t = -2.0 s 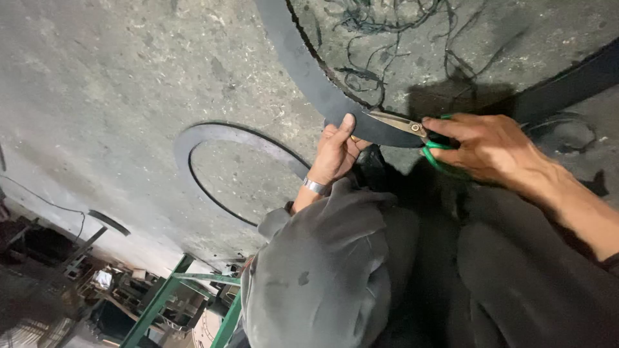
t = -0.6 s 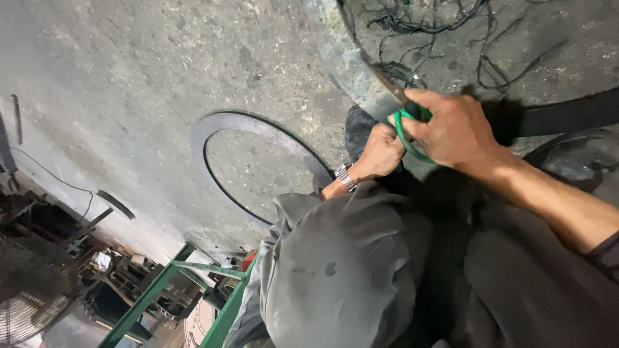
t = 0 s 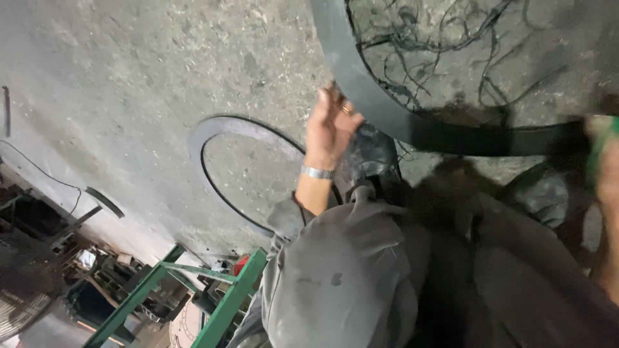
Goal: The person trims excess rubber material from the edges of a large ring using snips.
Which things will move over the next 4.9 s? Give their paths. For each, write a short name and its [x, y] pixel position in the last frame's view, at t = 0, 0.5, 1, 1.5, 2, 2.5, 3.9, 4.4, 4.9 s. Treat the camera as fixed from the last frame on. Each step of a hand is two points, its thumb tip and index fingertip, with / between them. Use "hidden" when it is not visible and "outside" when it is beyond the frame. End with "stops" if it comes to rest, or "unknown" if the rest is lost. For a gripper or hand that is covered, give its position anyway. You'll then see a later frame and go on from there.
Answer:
large black rubber ring: [387, 116] [382, 120] [391, 138] [374, 122] [364, 111] [365, 109] [388, 123] [388, 138] [391, 147]
green-handled snips: [602, 140] [575, 139] [551, 139] [458, 156] [427, 145] [416, 135] hidden hidden [531, 141]
left hand: [320, 92]/[339, 90] [322, 53]/[340, 58] [369, 127]/[393, 130] [384, 134]/[398, 131] [385, 134]/[397, 128] [392, 134]/[402, 132] [327, 91]/[340, 92] [332, 64]/[344, 70] [366, 131]/[384, 131]

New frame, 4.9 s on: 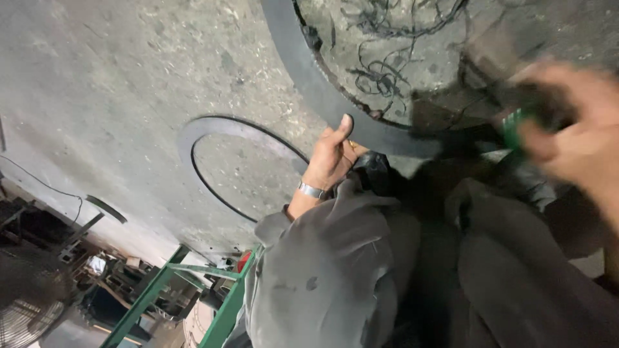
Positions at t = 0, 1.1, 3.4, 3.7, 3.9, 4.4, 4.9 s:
large black rubber ring: [372, 133] [336, 113] [376, 123] [355, 110] [356, 109] [357, 112] [351, 104]
green-handled snips: [511, 116] [410, 145] hidden [580, 109] [479, 147] [444, 139] [415, 129]
left hand: [345, 118]/[365, 117] [348, 125]/[365, 127] [333, 88]/[343, 97] [361, 122]/[372, 135] [366, 127]/[362, 143] [371, 129]/[383, 133] [376, 127]/[383, 137]
right hand: [504, 138]/[520, 99] [427, 171]/[418, 159] unknown

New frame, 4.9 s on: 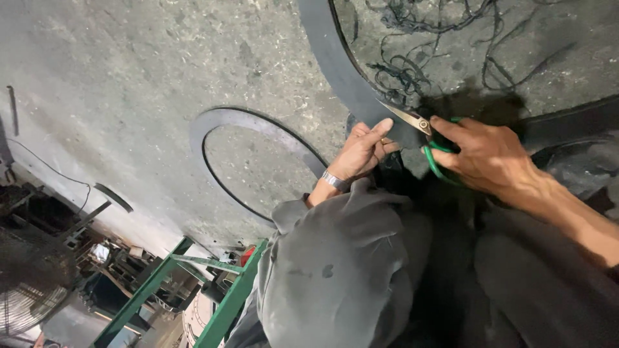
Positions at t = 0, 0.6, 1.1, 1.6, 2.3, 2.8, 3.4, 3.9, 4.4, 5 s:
large black rubber ring: [360, 99] [359, 85] [367, 87] [386, 101] [363, 93] [353, 98] hidden [521, 169] [446, 189] [452, 147]
green-handled snips: [425, 126] [400, 100] [404, 77] [587, 75] [419, 142] [415, 154] hidden hidden hidden outside
left hand: [384, 123]/[391, 134] [409, 130]/[398, 150] [420, 139]/[423, 143] [417, 135]/[424, 139] [376, 131]/[418, 129] [375, 160]/[412, 137] [370, 76]/[426, 65] outside/[419, 5] [134, 146]/[142, 112] [249, 73]/[206, 67]
right hand: [437, 160]/[429, 135] [413, 131]/[398, 114] [388, 98]/[396, 70] [556, 85]/[588, 58] [436, 164]/[435, 128] [429, 169]/[434, 127] unknown

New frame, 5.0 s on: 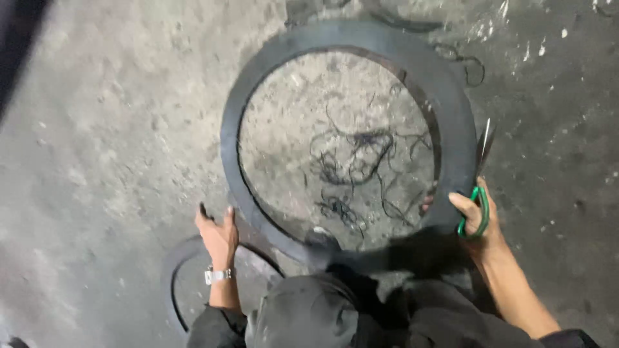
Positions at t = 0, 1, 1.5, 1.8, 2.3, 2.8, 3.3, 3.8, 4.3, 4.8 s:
large black rubber ring: [348, 259] [435, 163] [294, 190] [309, 198] [340, 261] [304, 255] [355, 234] [365, 217] [361, 203] [362, 208]
green-handled snips: [479, 184] [465, 249] [436, 241] [418, 236] [388, 227] [400, 192] [414, 175] [380, 162] [400, 239] [383, 231]
wide black rubber scrap strip: [324, 8] [320, 59] [160, 314] outside hidden hidden hidden hidden hidden hidden
left hand: [232, 209]/[206, 203] [307, 48]/[311, 38] unknown
right hand: [450, 197]/[450, 178] [437, 259]/[462, 244] [456, 223]/[462, 209] [408, 215]/[410, 209] [372, 214]/[382, 206] [386, 201]/[399, 189] [400, 179]/[415, 165] [368, 159]/[382, 170] [390, 242]/[403, 228] [376, 247]/[390, 228]

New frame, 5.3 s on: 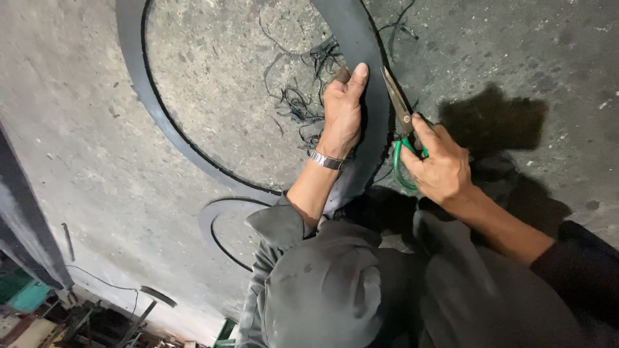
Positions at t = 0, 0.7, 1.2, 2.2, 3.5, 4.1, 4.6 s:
green-handled snips: [406, 122] [404, 104] [398, 102] [399, 97] [396, 56] [419, 78] [393, 48]
left hand: [361, 67]/[370, 61] [364, 69]/[374, 62] [361, 67]/[370, 60] [352, 46]/[368, 45] [360, 57]/[373, 51] [364, 59]/[375, 57] [360, 61]/[375, 58]
right hand: [403, 150]/[413, 119] [402, 135]/[407, 107] [393, 127]/[407, 95] [395, 123]/[410, 89] [391, 87]/[408, 49] [417, 105]/[425, 77] [394, 70]/[397, 65]

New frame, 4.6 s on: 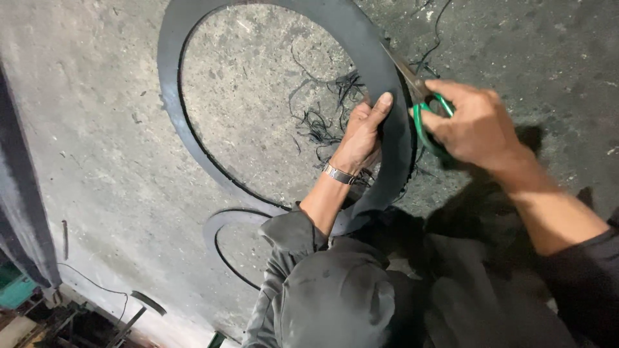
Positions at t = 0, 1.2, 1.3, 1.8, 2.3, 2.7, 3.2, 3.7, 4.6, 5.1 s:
large black rubber ring: [397, 135] [409, 130] [409, 123] [374, 156] [366, 155] [372, 145] [372, 146] [372, 147] [370, 146] [375, 155]
green-handled snips: [419, 90] [413, 36] [414, 32] [395, 120] [386, 160] [413, 175] [398, 162] [394, 134] [359, 66] [404, 99]
left hand: [387, 97]/[400, 96] [290, 207]/[275, 210] [293, 225]/[287, 230] [232, 243]/[243, 241] [357, 122]/[368, 133] [354, 98]/[366, 98] [357, 100]/[366, 109] [358, 105]/[370, 114] [358, 110]/[365, 117] [370, 135]/[374, 140]
right hand: [417, 109]/[421, 104] [403, 59]/[416, 27] [404, 58]/[417, 28] [384, 144]/[396, 117] [376, 177]/[386, 153] [404, 193]/[417, 168] [393, 183]/[405, 158] [391, 153]/[403, 129] [365, 83]/[370, 57] [397, 118]/[403, 97]

